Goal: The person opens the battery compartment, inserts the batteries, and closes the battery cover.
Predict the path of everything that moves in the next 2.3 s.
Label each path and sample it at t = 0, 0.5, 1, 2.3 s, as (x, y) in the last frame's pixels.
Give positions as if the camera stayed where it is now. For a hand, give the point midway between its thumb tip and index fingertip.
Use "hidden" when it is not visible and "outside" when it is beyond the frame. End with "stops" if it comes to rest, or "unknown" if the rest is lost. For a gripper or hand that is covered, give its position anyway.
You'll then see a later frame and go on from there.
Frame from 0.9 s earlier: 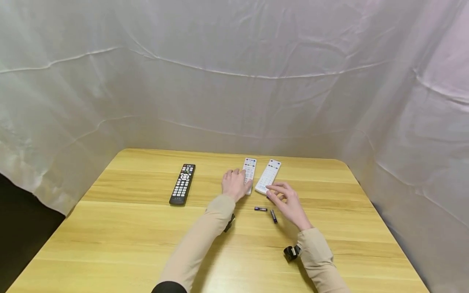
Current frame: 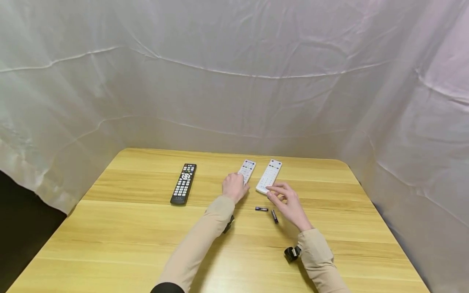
white remote control: (245, 173) (243, 176) (241, 178) (224, 186)
left hand: (246, 183) (244, 184) (239, 186) (224, 175)

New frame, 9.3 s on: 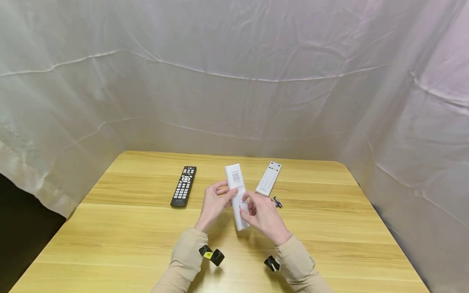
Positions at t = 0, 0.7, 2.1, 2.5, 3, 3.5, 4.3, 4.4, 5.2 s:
white battery cover: (244, 209) (245, 207) (281, 193) (288, 193) (294, 196) (297, 204) (299, 214) stops
right hand: (243, 208) (244, 205) (279, 191) (287, 191) (294, 192) (296, 199) (299, 208) stops

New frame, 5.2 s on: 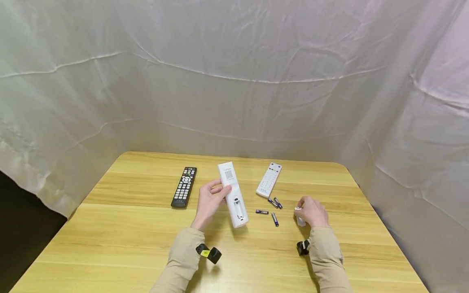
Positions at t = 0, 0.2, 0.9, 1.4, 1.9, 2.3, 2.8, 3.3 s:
dark blue battery: (275, 220) (275, 220) (275, 220) (275, 220) (275, 221) (275, 219) (275, 210) (271, 198)
right hand: (300, 212) (300, 209) (278, 210) (272, 215) (274, 217) (274, 218) (274, 211) (273, 198)

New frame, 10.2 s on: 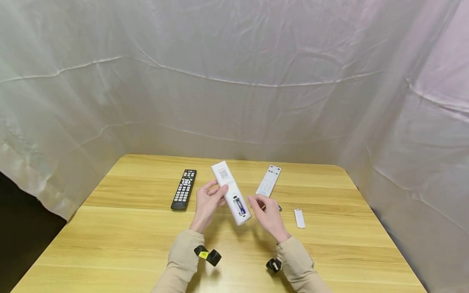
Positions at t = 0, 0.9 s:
right hand: (250, 202) (260, 205)

